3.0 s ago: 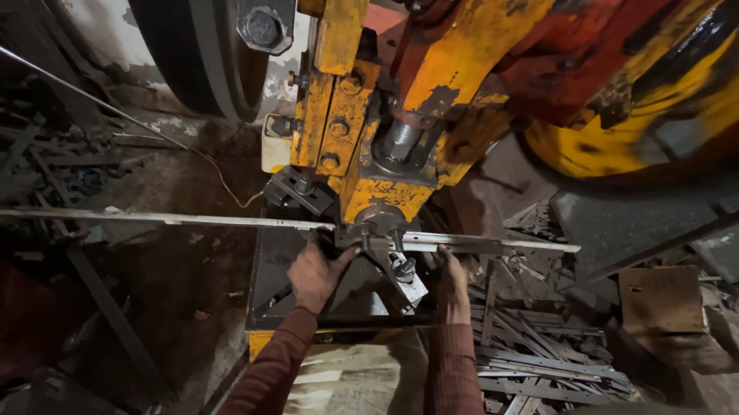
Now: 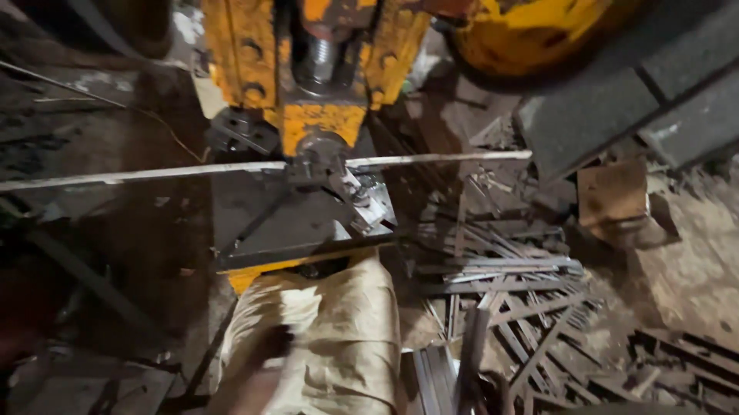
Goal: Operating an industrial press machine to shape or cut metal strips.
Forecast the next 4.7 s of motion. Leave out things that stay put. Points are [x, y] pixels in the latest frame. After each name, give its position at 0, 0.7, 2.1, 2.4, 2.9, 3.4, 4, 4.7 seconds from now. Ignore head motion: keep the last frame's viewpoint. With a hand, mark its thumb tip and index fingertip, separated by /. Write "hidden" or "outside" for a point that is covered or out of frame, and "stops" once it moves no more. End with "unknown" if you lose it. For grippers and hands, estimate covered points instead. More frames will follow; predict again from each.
metal angle strip: [470, 367] [231, 195] [218, 181] stops
left hand: outside/[364, 400] [256, 194]/[249, 189] [233, 177]/[222, 173] stops
right hand: [472, 387]/[483, 378] [284, 228]/[289, 194] [279, 209]/[293, 174] stops

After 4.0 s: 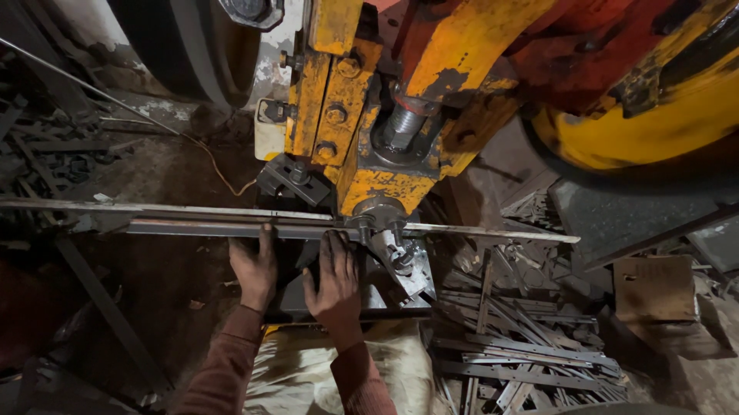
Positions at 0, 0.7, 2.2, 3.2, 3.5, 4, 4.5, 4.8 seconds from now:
metal angle strip: [249, 229] [247, 225] [260, 224] [282, 231] stops
left hand: [267, 226]/[254, 219] [264, 226]/[255, 220] [256, 222]/[270, 227] [271, 228]/[283, 235] stops
right hand: [307, 269]/[326, 235] [306, 267]/[326, 233] [308, 268]/[334, 233] [312, 268]/[352, 234] stops

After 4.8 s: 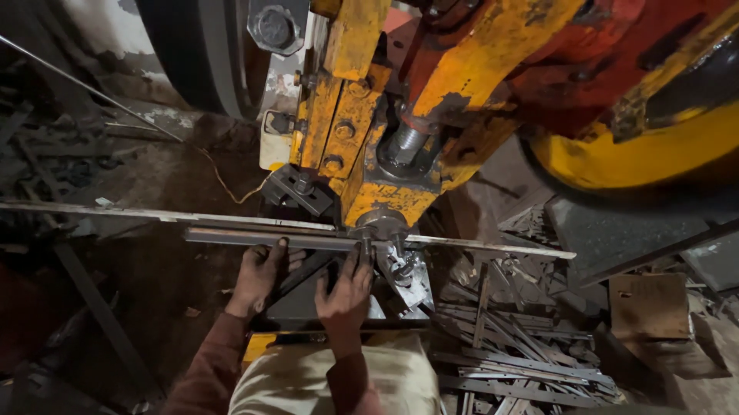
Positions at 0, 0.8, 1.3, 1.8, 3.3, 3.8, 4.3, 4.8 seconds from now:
metal angle strip: [290, 240] [291, 243] [292, 241] [302, 244] [363, 249] stops
left hand: [282, 240]/[294, 246] [283, 244]/[296, 248] [282, 241]/[294, 248] [269, 247]/[267, 243] [286, 248]/[291, 244] stops

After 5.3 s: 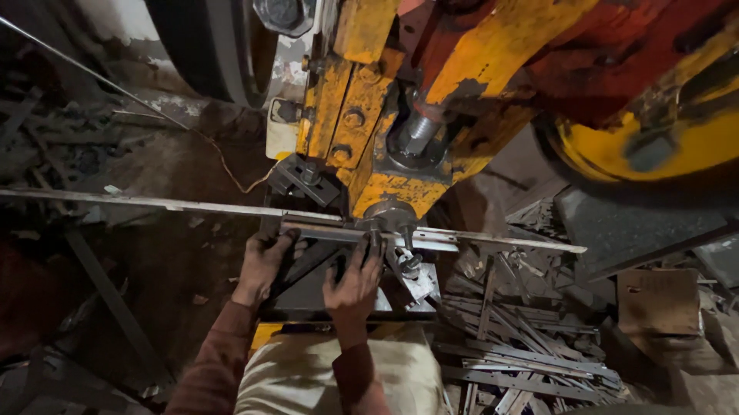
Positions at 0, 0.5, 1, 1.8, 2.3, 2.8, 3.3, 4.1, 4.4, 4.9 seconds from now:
metal angle strip: [371, 235] [372, 234] [370, 237] [371, 237] [401, 241] [413, 237] [423, 238] [428, 239] stops
left hand: [287, 235]/[294, 231] [290, 235]/[298, 233] [289, 236]/[295, 231] [291, 229]/[298, 235] [327, 237]/[313, 232] [330, 236]/[313, 247] [345, 237]/[332, 235] [353, 243]/[325, 242] stops
right hand: [331, 270]/[367, 238] [332, 269]/[366, 238] [332, 271]/[365, 239] [333, 270]/[368, 238] [337, 269]/[375, 242] [438, 244]/[447, 243] [428, 241]/[429, 238] [429, 241]/[438, 244] [430, 241]/[438, 245] [433, 240]/[444, 249]

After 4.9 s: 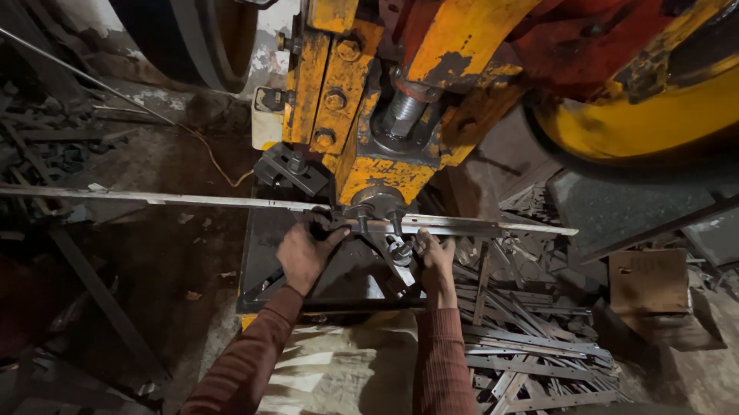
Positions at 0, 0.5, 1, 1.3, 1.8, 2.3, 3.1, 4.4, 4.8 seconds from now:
metal angle strip: [420, 227] [422, 227] [423, 228] [422, 228] [421, 231] [421, 232] [418, 233] [319, 281] [235, 244]
left hand: [346, 233]/[315, 234] [346, 235]/[312, 239] [347, 234]/[316, 231] [347, 236]/[311, 242] [342, 237]/[311, 227] [343, 238]/[309, 226] [343, 240]/[311, 233] [318, 288]/[325, 295] [223, 246]/[239, 250]
right hand: [424, 227]/[436, 236] [424, 228]/[437, 237] [424, 229]/[436, 238] [424, 230]/[437, 240] [419, 235]/[425, 236] [422, 236]/[431, 244] [421, 235]/[427, 238] [325, 296]/[321, 260] [313, 263]/[304, 243]

